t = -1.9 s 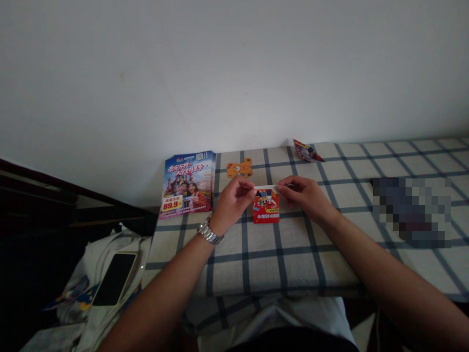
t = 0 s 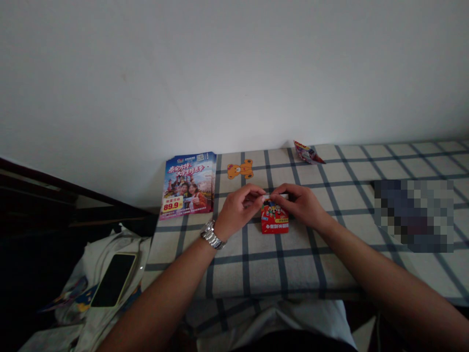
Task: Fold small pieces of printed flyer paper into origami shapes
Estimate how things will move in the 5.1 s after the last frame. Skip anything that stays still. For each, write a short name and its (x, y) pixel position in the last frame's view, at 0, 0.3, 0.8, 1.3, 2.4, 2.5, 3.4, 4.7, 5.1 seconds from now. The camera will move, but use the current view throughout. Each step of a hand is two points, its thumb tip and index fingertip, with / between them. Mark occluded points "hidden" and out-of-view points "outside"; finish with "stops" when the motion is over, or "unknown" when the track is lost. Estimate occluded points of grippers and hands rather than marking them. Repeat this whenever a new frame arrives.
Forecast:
red folded flyer paper: (274, 216) (273, 216) (271, 213) (270, 216) (267, 211) stops
left hand: (266, 200)/(265, 196) (266, 200)/(265, 201) (263, 197)/(261, 199) (262, 198)/(262, 201) (260, 195)/(259, 197) (260, 194)/(258, 197) (262, 196)/(259, 198) (261, 196)/(260, 198) (260, 193)/(258, 196)
right hand: (273, 197)/(272, 200) (272, 199)/(270, 199) (274, 196)/(272, 198) (272, 199)/(271, 201) (275, 193)/(274, 200) (276, 193)/(273, 199) (277, 192)/(278, 194) stops

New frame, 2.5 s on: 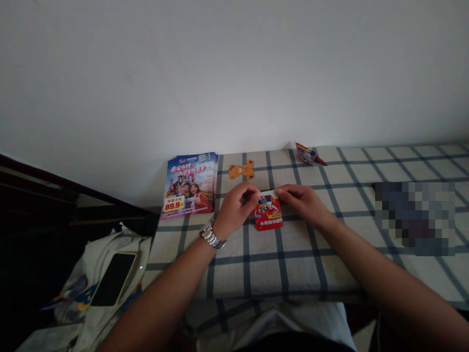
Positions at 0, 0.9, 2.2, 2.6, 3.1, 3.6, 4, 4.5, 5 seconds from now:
red folded flyer paper: (267, 211) (271, 211) (269, 209) (268, 209) (272, 209) (276, 221) (273, 217) (278, 215) (278, 215)
left hand: (261, 195)/(259, 197) (263, 197)/(260, 199) (262, 197)/(261, 198) (261, 193)/(259, 197) (263, 195)/(260, 198) (268, 202)/(267, 202) (265, 197)/(262, 199) stops
right hand: (277, 194)/(274, 200) (278, 193)/(279, 195) (280, 194)/(281, 193) (280, 191)/(278, 192) (277, 195)/(276, 197) (273, 203)/(273, 208) (272, 201)/(270, 205) (275, 199)/(274, 203) (275, 199)/(274, 203)

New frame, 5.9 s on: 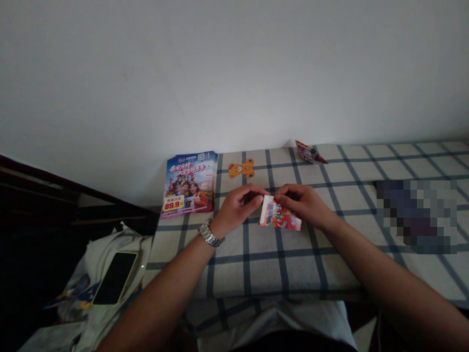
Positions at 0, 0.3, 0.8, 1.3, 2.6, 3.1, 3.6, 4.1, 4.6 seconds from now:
left hand: (265, 198)/(267, 197) (265, 198)/(267, 197) (265, 200)/(266, 198) (266, 201)/(265, 200) (270, 205)/(268, 203) (271, 205)/(268, 204) (272, 205)/(270, 203) (270, 203)/(268, 204) (270, 201)/(269, 197)
right hand: (276, 198)/(275, 202) (276, 198)/(275, 202) (275, 200)/(275, 204) (275, 201)/(275, 204) (273, 207)/(271, 209) (272, 208)/(271, 209) (272, 206)/(273, 208) (271, 207)/(271, 208) (273, 201)/(272, 204)

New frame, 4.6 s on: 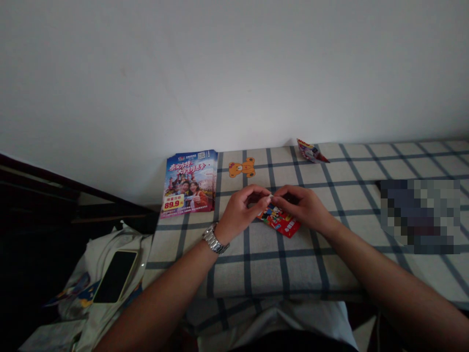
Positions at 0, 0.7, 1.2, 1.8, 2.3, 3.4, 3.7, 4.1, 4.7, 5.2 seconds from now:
red folded flyer paper: (278, 217) (276, 208) (274, 204) (274, 205) (273, 204) (277, 225) (279, 224) (277, 221) (277, 220) (275, 216)
left hand: (271, 201)/(270, 196) (268, 198)/(266, 193) (265, 197)/(264, 189) (266, 196)/(264, 188) (262, 191)/(260, 190) (271, 202)/(269, 202) stops
right hand: (273, 200)/(273, 203) (284, 186)/(284, 191) (285, 185)/(285, 188) (284, 186)/(287, 190) (282, 188)/(281, 188) (272, 208)/(273, 211) (272, 207)/(273, 211) stops

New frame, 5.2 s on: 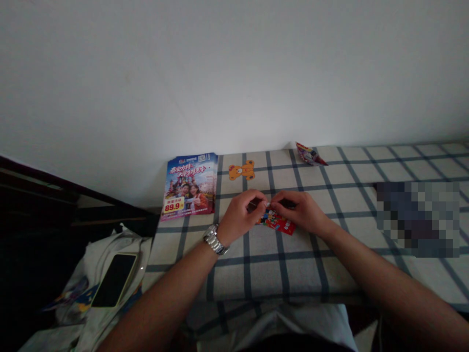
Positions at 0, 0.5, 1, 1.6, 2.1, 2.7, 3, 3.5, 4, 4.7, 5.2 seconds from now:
red folded flyer paper: (275, 218) (272, 217) (273, 216) (273, 215) (270, 212) stops
right hand: (272, 206)/(272, 210) (272, 205)/(270, 207) (272, 204)/(271, 207) (272, 203)/(272, 206) (273, 202)/(272, 206) (273, 202)/(271, 203) (273, 204)/(272, 207) (274, 201)/(270, 207) (277, 196)/(274, 200) (281, 191)/(277, 195) (277, 197)/(275, 201)

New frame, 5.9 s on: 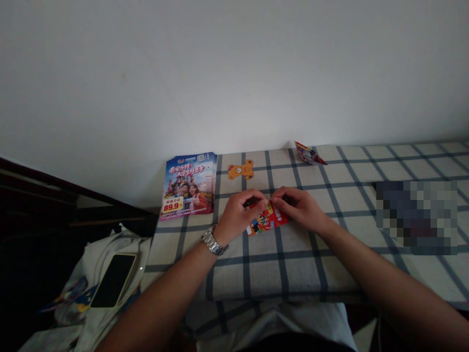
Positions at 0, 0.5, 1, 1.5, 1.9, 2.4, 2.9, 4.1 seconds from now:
red folded flyer paper: (266, 217) (267, 214) (265, 210) (267, 211) (267, 202) (266, 200) stops
left hand: (268, 202)/(266, 206) (268, 203)/(267, 206) (264, 198)/(264, 203) (267, 200)/(267, 204) (259, 193)/(258, 189) (256, 193)/(256, 188) (262, 204)/(270, 195) (261, 204)/(269, 195)
right hand: (274, 201)/(273, 206) (275, 199)/(274, 206) (275, 198)/(273, 202) (275, 198)/(274, 203) (279, 189)/(276, 195) (283, 187)/(279, 186) (283, 188)/(280, 186) (270, 205)/(263, 185)

